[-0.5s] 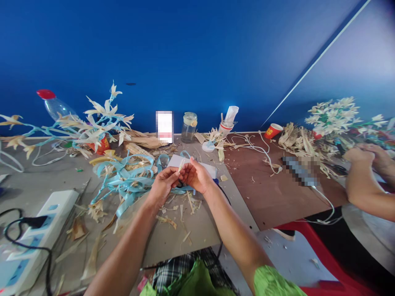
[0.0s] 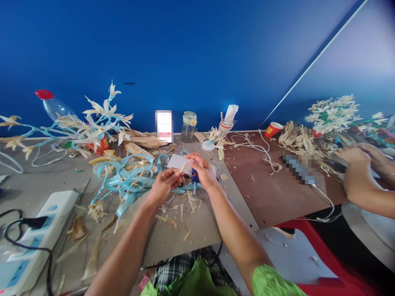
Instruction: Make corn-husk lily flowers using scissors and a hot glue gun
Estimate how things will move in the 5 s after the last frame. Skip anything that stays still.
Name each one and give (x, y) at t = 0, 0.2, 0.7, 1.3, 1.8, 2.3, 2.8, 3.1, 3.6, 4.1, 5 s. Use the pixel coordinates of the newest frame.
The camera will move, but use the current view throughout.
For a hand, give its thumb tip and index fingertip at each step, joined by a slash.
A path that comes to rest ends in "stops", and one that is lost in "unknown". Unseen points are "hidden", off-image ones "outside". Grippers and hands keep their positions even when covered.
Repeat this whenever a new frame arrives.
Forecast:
small corn-husk flower: (184, 167) (184, 171) (188, 172) (189, 176) (187, 177) (178, 169) (182, 168) (181, 167) (169, 164) (162, 161) (162, 161)
left hand: (182, 173)/(183, 175) (184, 175)/(185, 178) (185, 178)/(186, 181) (186, 180)/(188, 184) (186, 180)/(188, 183) (178, 171)/(180, 173) (181, 173)/(181, 174) (180, 172)/(180, 174) (171, 167)/(171, 167) (169, 167)/(167, 168) (167, 168)/(166, 168)
right hand: (190, 161)/(187, 158) (187, 165)/(186, 165) (195, 164)/(193, 167) (189, 171)/(189, 172) (184, 172)/(186, 174) (199, 154)/(191, 160) (186, 163)/(183, 170) (187, 164)/(188, 166) (188, 162)/(187, 166) (170, 180)/(172, 180) (169, 181)/(172, 180)

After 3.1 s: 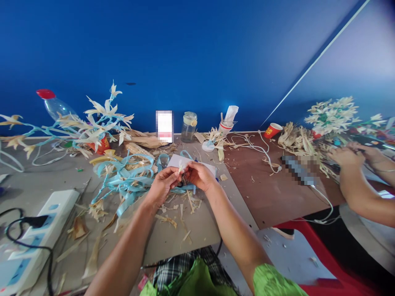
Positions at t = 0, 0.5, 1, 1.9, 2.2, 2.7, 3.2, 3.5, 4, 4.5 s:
small corn-husk flower: (181, 167) (170, 164) (163, 161) (163, 161) (163, 162) (165, 159) (167, 157) stops
left hand: (180, 172)/(180, 174) (172, 167)/(172, 167) (169, 167)/(167, 168) (167, 168)/(167, 168) (169, 166)/(166, 172) (169, 166)/(169, 170) (169, 167)/(172, 162) stops
right hand: (187, 164)/(189, 166) (188, 162)/(187, 166) (170, 180)/(172, 180) (169, 181)/(172, 180) (168, 182)/(171, 183) (167, 182)/(171, 184) (169, 180)/(172, 182) (169, 179)/(173, 181) (167, 181)/(171, 184) (170, 179)/(173, 180)

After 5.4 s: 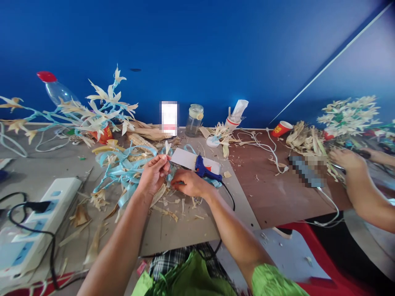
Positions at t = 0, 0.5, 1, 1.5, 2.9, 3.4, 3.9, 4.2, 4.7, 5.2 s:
small corn-husk flower: (167, 150) (160, 146) (150, 143) (145, 142) (158, 145) (158, 145) (163, 147) (165, 148) stops
long pale corn husk: hidden (155, 196) (166, 170) (178, 147) (162, 175) (162, 175) (172, 181) (181, 185) (181, 191) (181, 191)
left hand: (168, 157)/(170, 159) (158, 154)/(161, 156) (151, 151)/(153, 153) (147, 151)/(149, 152) (156, 157)/(160, 156) (156, 157)/(160, 156) (160, 159)/(163, 157) (162, 159)/(167, 158) stops
right hand: (174, 186)/(171, 188) (164, 194)/(159, 190) (190, 158)/(188, 159) (193, 157)/(191, 159) (175, 179)/(176, 179) (181, 172)/(176, 171) (180, 171)/(177, 172) (182, 174)/(180, 172) (181, 169)/(179, 161) (173, 178)/(169, 171)

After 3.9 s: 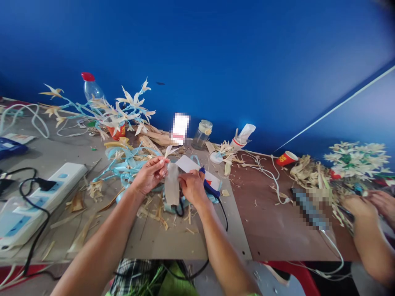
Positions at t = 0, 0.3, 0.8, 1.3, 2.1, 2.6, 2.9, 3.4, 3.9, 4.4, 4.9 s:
small corn-husk flower: (170, 152) (172, 153) (171, 153) (172, 154) (175, 154) (176, 163) (176, 163) stops
long pale corn husk: (172, 185) (179, 192) (178, 199) stops
left hand: (165, 162)/(168, 161) (167, 163)/(171, 163) (166, 162)/(170, 163) (167, 163)/(171, 165) (170, 163)/(173, 165) (181, 171)/(180, 173) (179, 170)/(177, 173) (174, 164)/(174, 167) (181, 170)/(178, 172) (185, 174)/(180, 172) (179, 170)/(175, 171)
right hand: (181, 179)/(178, 179) (182, 182)/(180, 180) (182, 177)/(181, 169) (172, 184)/(170, 176) (191, 169)/(192, 162) (185, 171)/(189, 166) (180, 174)/(185, 165) (187, 170)/(185, 173) (187, 170)/(188, 171) (190, 169)/(190, 171) (192, 167)/(190, 174)

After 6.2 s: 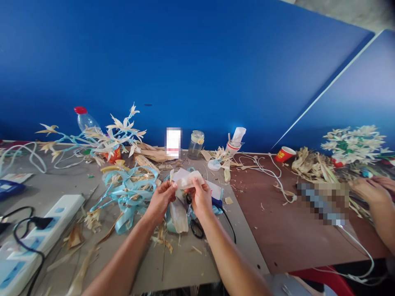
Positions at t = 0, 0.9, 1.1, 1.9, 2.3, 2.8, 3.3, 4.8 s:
small corn-husk flower: (172, 177) (170, 175) (170, 176) (170, 177) (169, 177) (166, 176) (158, 174) (166, 179)
long pale corn husk: (178, 215) (178, 215) (178, 215) (178, 215) (178, 215) (178, 215) (182, 198) (173, 212)
short pale corn-husk piece: (187, 180) (185, 180) (184, 181) (185, 182) (186, 183) (184, 183) (175, 178) (182, 181)
black-handled scissors: (196, 227) (196, 227) (196, 227) (196, 227) (196, 227) (189, 223) (196, 210) (181, 195)
left hand: (177, 184)/(174, 190) (172, 182)/(171, 189) (173, 183)/(173, 188) (175, 185)/(171, 189) (174, 185)/(170, 188) (172, 184)/(167, 188) (166, 180)/(160, 185) (174, 186)/(172, 190)
right hand: (194, 177)/(192, 180) (197, 176)/(196, 185) (195, 176)/(193, 184) (202, 173)/(201, 173) (206, 199)/(203, 202) (189, 233)/(190, 218) (195, 202)/(193, 197) (191, 196)/(182, 185)

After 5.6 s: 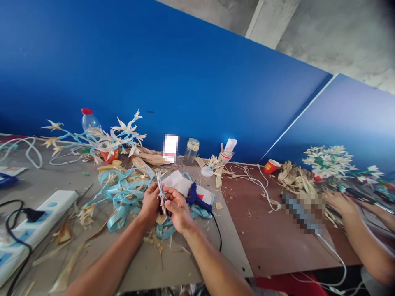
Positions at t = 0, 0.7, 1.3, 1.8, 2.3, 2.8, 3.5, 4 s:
small corn-husk flower: (158, 177) (158, 175) (157, 175) (152, 171) (159, 171) (148, 171) (158, 173) (156, 173)
short pale corn-husk piece: (175, 181) (174, 181) (174, 180) (171, 181) (175, 179) (166, 177) (173, 180) (171, 181)
black-handled scissors: (162, 196) (159, 200) (160, 199) (183, 188) (186, 187) (175, 195) (172, 195) (172, 195)
left hand: (166, 185)/(163, 186) (164, 182)/(160, 187) (163, 180)/(160, 186) (158, 178)/(155, 182) (163, 180)/(160, 185) (154, 176)/(149, 183) (164, 180)/(161, 184) (161, 178)/(159, 183)
right hand: (167, 202)/(164, 189) (154, 211)/(160, 197) (155, 208)/(161, 192) (181, 186)/(180, 184) (184, 186)/(183, 181) (170, 197)/(170, 188) (168, 197)/(166, 191) (169, 197)/(167, 191)

